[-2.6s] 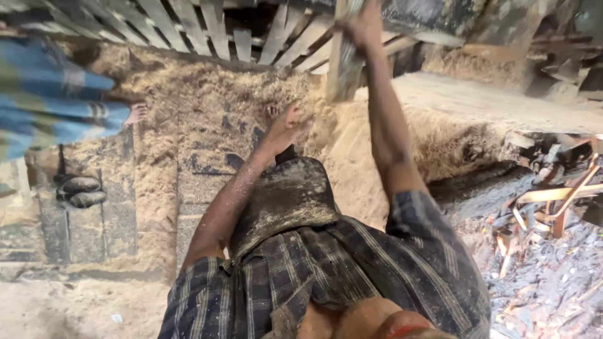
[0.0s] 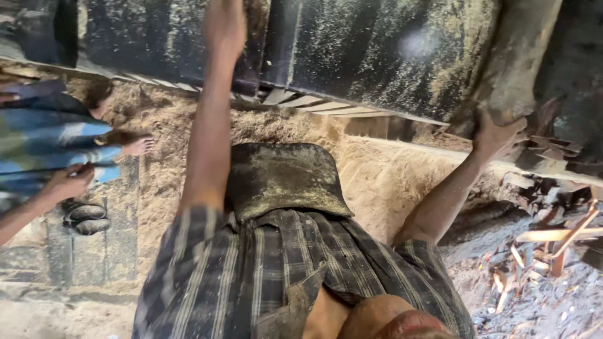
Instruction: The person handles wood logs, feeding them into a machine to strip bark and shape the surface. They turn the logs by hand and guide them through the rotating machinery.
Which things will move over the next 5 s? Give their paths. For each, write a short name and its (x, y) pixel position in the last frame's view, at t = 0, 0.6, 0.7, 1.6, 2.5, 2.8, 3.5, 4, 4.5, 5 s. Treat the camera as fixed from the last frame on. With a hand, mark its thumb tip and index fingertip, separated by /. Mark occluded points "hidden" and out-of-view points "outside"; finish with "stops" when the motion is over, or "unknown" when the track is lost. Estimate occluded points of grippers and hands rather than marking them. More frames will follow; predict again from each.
light brown log: (514, 57) (519, 53) (523, 47) (396, 130) (315, 173) (312, 169) (307, 158) (305, 120) (311, 75) (312, 124)
left hand: (231, 13)/(229, 4) (283, 15)/(280, 2) (279, 7)/outside (371, 154)/(366, 113) (297, 237)/(293, 217) (297, 244)/(291, 215) (295, 238)/(294, 218) (297, 198)/(292, 175) (307, 120)/(296, 110) (296, 166)/(300, 154)
right hand: (480, 107)/(532, 118) (503, 103)/(524, 104) (505, 107)/(519, 103) (372, 152)/(404, 141) (310, 260)/(324, 215) (308, 248)/(319, 204) (303, 242)/(320, 197) (305, 199)/(321, 162) (315, 125)/(321, 101) (309, 190)/(337, 147)

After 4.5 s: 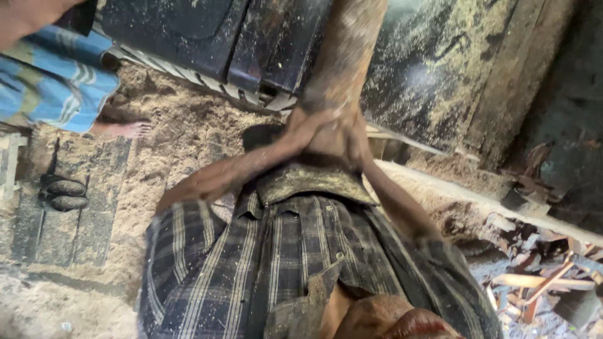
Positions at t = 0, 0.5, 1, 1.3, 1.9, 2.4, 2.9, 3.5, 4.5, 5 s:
light brown log: (344, 71) (338, 115) (323, 137) (328, 116) (337, 83) (340, 69) (344, 55) (374, 21) (269, 110) (434, 103)
left hand: (333, 112)/(320, 102) (317, 154)/(317, 146) (301, 200)/(295, 178) (314, 176)/(296, 151) (322, 139)/(307, 126) (331, 104)/(318, 90) (339, 69)/(319, 70) (282, 85)/(281, 88) (254, 167)/(244, 157) (311, 129)/(308, 116)
right hand: (340, 119)/(346, 98) (324, 179)/(357, 143) (302, 229)/(339, 175) (309, 208)/(345, 154) (322, 169)/(353, 121) (331, 134)/(361, 87) (343, 94)/(367, 51) (389, 13)/outside (266, 131)/(280, 84) unknown

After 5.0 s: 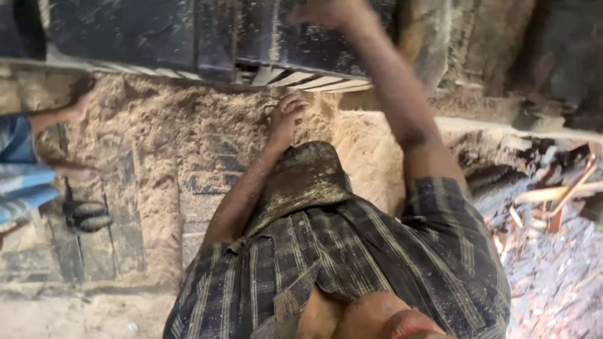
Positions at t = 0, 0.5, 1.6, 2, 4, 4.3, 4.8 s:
light brown log: (424, 42) (338, 69) (300, 82) (302, 56) outside outside (338, 42)
left hand: (302, 105)/(296, 94) (319, 90)/(310, 70) (278, 152)/(278, 141) (279, 124)/(271, 105) outside (232, 10)/outside (317, 89)/(302, 57)

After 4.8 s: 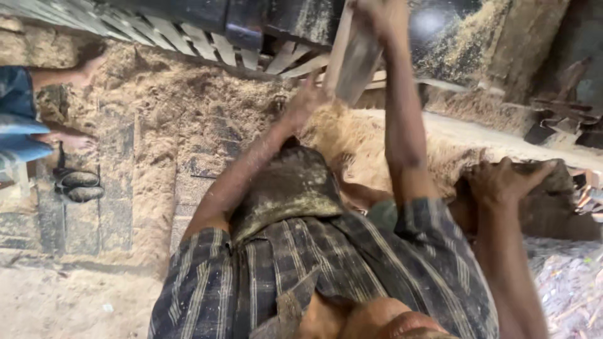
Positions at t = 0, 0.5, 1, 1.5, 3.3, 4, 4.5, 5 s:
light brown log: (356, 52) (296, 87) (300, 66) (297, 74) hidden (274, 110) (178, 41) hidden
left hand: (331, 100)/(319, 66) (271, 166)/(263, 133) (274, 138)/(255, 102) (281, 148)/(275, 123) (201, 37)/(175, 8) (267, 136)/(272, 121) outside (394, 115)/(402, 71)
right hand: (443, 20)/outside (277, 100)/(328, 47) (287, 77)/(333, 30) (272, 139)/(315, 101) (269, 86)/(266, 88) (258, 181)/(253, 170) (309, 153)/(323, 124) (506, 159)/(505, 148)

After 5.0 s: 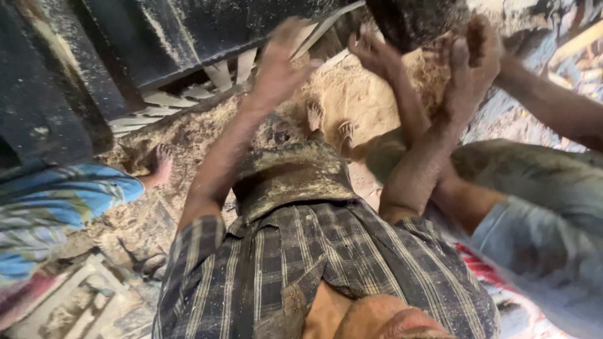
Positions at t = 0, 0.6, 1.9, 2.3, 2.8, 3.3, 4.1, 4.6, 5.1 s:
thick dark log: (415, 21) (343, 8) (315, 78) (323, 65) (340, 37) (356, 75) (381, 68) (373, 83) (350, 116)
left hand: (325, 65)/(307, 19) (374, 84)/(377, 62) (269, 116)/(269, 94) (289, 98)/(268, 77) (294, 71)/(288, 66) (345, 130)/(326, 104) (346, 134)/(341, 117) (362, 140)/(345, 118) (315, 150)/(332, 140)
right hand: (462, 41)/(460, 29) (390, 56)/(405, 31) (356, 111)/(330, 108) (382, 114)/(367, 114) (380, 46)/(368, 50) (453, 61)/(462, 72) (538, 91)/(546, 81) (534, 116)/(519, 117) (432, 148)/(426, 149)

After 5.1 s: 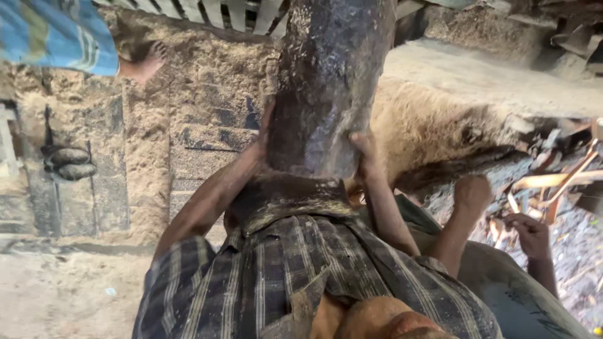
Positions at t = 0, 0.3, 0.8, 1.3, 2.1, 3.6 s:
thick dark log: (325, 89) (311, 109) (314, 102) (317, 90) (319, 75) outside
left hand: (280, 104)/(298, 104) (253, 146)/(282, 148) (261, 148)/(281, 153) (262, 149)/(280, 150) (262, 132)/(282, 137) (276, 38)/(275, 32)
right hand: (376, 152)/(371, 152) (334, 186)/(332, 159) (321, 182)/(347, 140) (323, 181)/(354, 138) (327, 169)/(351, 125) (336, 55)/(364, 6)

